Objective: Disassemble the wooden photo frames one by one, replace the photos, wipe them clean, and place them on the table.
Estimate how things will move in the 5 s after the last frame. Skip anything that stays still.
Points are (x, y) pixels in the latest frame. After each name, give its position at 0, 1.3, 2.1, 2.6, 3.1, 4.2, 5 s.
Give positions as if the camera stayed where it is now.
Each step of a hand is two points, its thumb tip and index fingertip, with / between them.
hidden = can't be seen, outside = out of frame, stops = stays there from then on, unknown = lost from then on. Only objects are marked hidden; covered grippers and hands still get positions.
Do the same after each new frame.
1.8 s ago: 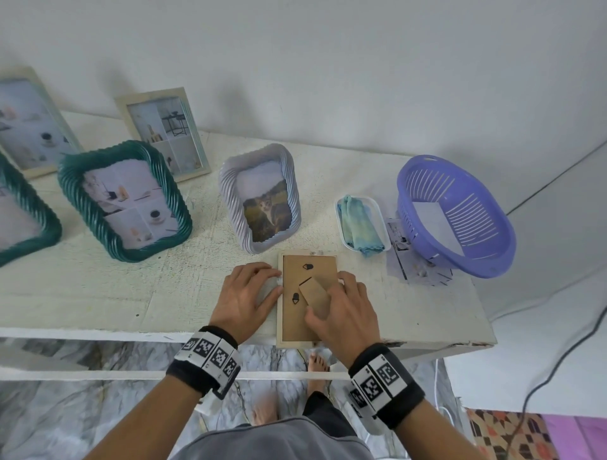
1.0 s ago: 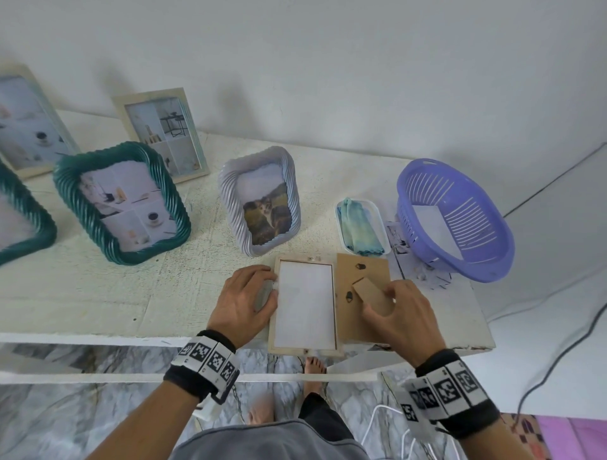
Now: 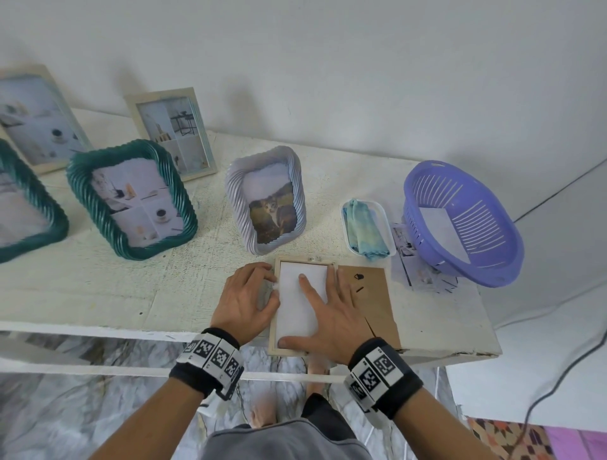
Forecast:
cat photo print: (302, 304) (316, 285) (347, 265) (409, 250) (422, 262) stops
cat photo print with white back: (444, 233) (444, 233) (444, 233) (444, 233) (444, 233) (441, 244) (484, 187)
purple plastic basket: (462, 224) (462, 224) (462, 224) (486, 213) (487, 224) (465, 234) (465, 233)
left hand: (276, 293)/(273, 284) (291, 280)/(287, 265) (335, 257)/(333, 271) (399, 250)/(398, 244) (418, 248)/(414, 245) (423, 240)/(415, 231) (413, 220)/(412, 209)
right hand: (281, 342)/(305, 272) (335, 299)/(354, 253) (417, 271)/(426, 245) (484, 256)/(482, 243) (474, 273)/(467, 261) (426, 231)/(428, 214) (488, 152)/(478, 141)

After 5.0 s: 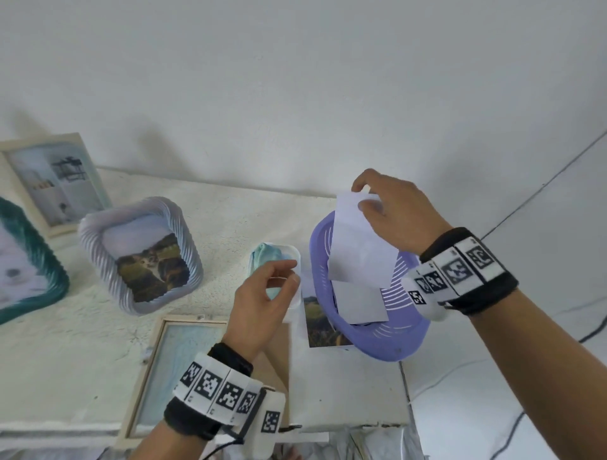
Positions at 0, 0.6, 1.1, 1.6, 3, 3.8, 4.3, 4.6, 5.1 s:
brown backing board with stand: (270, 365) (270, 365) (270, 365) (270, 365) (185, 378) (179, 375) stops
cat photo print with white back: (363, 240) (207, 331) (189, 377) (183, 373) (152, 377) hidden hidden hidden hidden
left hand: (292, 276)/(294, 263) (168, 329)/(174, 319) (132, 371)/(148, 342) (132, 372)/(147, 342) (131, 373)/(146, 341) (133, 372)/(146, 341) (132, 374)/(148, 343) (132, 373)/(144, 347) (131, 375)/(152, 355)
right hand: (365, 202)/(356, 191) (234, 329)/(229, 318) (205, 365)/(220, 378) (192, 364)/(217, 341) (175, 379)/(206, 355) (219, 371)/(215, 365) (211, 364)/(230, 364) stops

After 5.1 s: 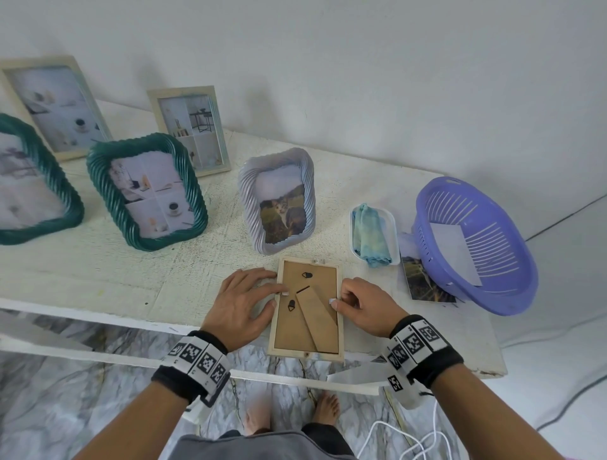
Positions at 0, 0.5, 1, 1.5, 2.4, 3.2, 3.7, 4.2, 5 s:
light wooden photo frame: (307, 308) (307, 308) (307, 308) (306, 307) (306, 308) (306, 308) (376, 315) (324, 300) (294, 297)
cat photo print with white back: hidden hidden hidden hidden hidden hidden (376, 314) (324, 300) (294, 297)
left hand: (272, 302)/(285, 289) (272, 301)/(279, 275) (273, 300)/(279, 274) (273, 300)/(278, 274) (272, 301)/(279, 275) (282, 279)/(287, 264) (325, 272)/(336, 269) (295, 266)/(292, 241) (264, 265)/(260, 232)
right hand: (332, 301)/(352, 303) (326, 282)/(325, 254) (331, 296)/(314, 271) (299, 357)/(314, 286) (314, 356)/(309, 317) (312, 322)/(314, 294) (398, 290)/(391, 282) (370, 272)/(359, 269) (368, 219)/(369, 214)

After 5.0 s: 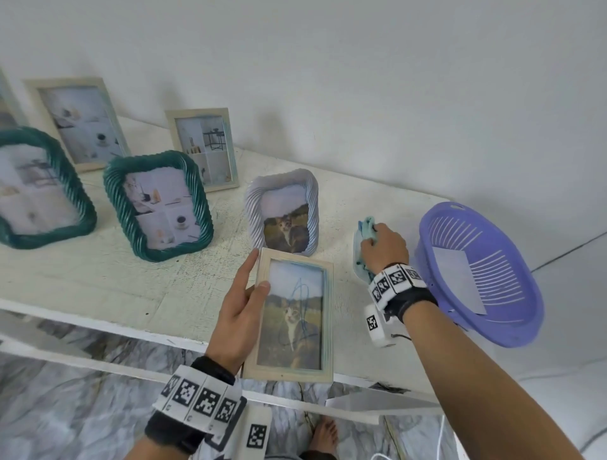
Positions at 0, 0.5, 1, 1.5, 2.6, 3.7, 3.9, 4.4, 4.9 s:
light wooden photo frame: (292, 316) (309, 308) (305, 308) (301, 304) (305, 306) (305, 301) (298, 297) (302, 300) (304, 299)
cat photo print with white back: (292, 316) (308, 309) (305, 309) (300, 305) (305, 306) (305, 302) (298, 298) (302, 300) (304, 300)
light teal cleaning cloth: (365, 247) (326, 276) (320, 275) (308, 288) (317, 312) (317, 304) (311, 336) (320, 325) (307, 330)
left hand: (263, 282)/(262, 249) (285, 271)/(277, 239) (280, 271)/(275, 238) (271, 268)/(267, 237) (275, 271)/(269, 241) (273, 269)/(267, 239) (267, 261)/(259, 231) (271, 263)/(265, 234) (274, 264)/(270, 236)
right hand: (370, 240)/(371, 235) (320, 292)/(324, 272) (317, 291)/(316, 273) (309, 307)/(304, 287) (326, 320)/(316, 307) (318, 320)/(315, 308) (321, 344)/(308, 328) (330, 330)/(313, 317) (319, 341)/(305, 327)

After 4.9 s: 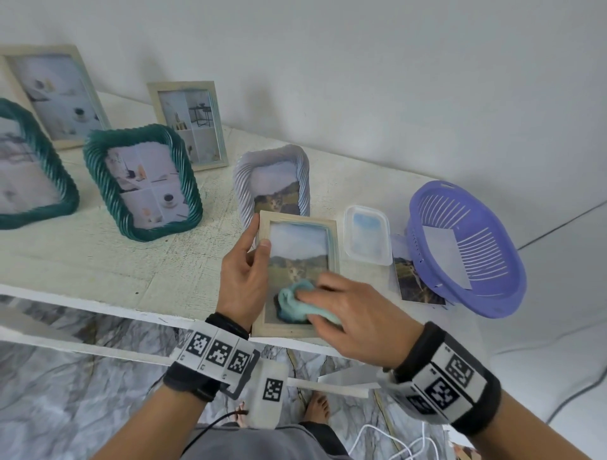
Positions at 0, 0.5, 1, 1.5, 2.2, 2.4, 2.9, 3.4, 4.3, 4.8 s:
light wooden photo frame: (296, 275) (304, 283) (303, 280) (306, 281) (288, 288) (286, 285) (297, 272) (323, 263) (316, 261) (366, 263)
cat photo print with white back: (296, 275) (304, 282) (303, 279) (306, 280) (288, 288) (286, 285) (297, 272) (323, 263) (350, 263) (366, 263)
light teal cleaning cloth: (299, 303) (294, 300) (288, 303) (348, 226) (364, 221) (366, 223) (366, 224) (371, 232) stops
left hand: (265, 241)/(261, 213) (274, 243)/(270, 217) (266, 238)/(264, 216) (267, 244)/(264, 216) (252, 251)/(252, 225) (251, 249)/(250, 222) (259, 233)/(261, 213) (320, 237)/(295, 213) (335, 241)/(305, 212) (290, 198)/(338, 223)
right hand: (311, 313)/(297, 300) (308, 311)/(290, 302) (303, 317)/(289, 306) (355, 224)/(346, 213) (365, 231)/(370, 207) (356, 232)/(373, 216) (361, 230)/(352, 230) (371, 249)/(352, 242) (349, 272)/(342, 266) (424, 242)/(376, 252)

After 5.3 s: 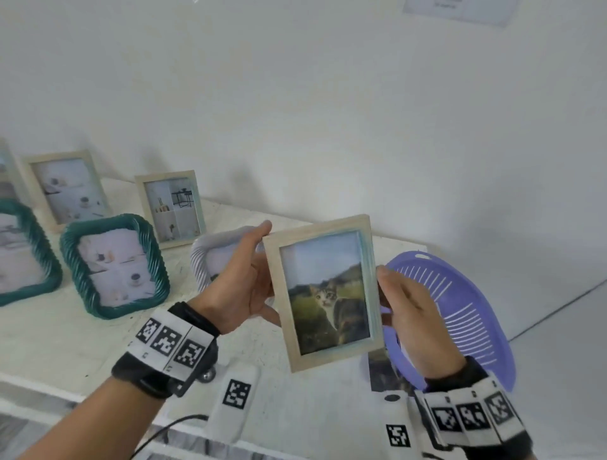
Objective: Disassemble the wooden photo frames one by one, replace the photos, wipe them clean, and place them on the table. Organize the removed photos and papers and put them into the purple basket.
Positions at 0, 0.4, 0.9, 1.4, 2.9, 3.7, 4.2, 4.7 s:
light wooden photo frame: (324, 292) (312, 157) (273, 171) (267, 205) (274, 224) stops
cat photo print: (387, 368) (387, 368) (387, 368) (387, 368) (387, 368) (388, 349) (384, 352) (374, 400)
cat photo print with white back: (324, 292) (312, 157) (273, 171) (267, 205) (274, 224) stops
purple plastic basket: (451, 322) (451, 322) (451, 322) (451, 322) (451, 322) (450, 311) stops
printed collage insert papers: hidden hidden hidden hidden hidden (433, 374) (433, 374) (427, 416)
left hand: (271, 224)/(318, 255) (262, 103)/(297, 140) (248, 145)/(265, 166) (247, 185)/(261, 202) (313, 185)/(319, 184) (379, 329)/(378, 301) (402, 349)/(401, 305) (402, 400)/(396, 344)
right hand: (380, 261)/(359, 277) (353, 149)/(335, 132) (302, 170)/(289, 168) (292, 203)/(285, 204) (359, 238)/(355, 221) (480, 365)/(467, 336) (498, 349)/(485, 317) (491, 368)/(477, 335)

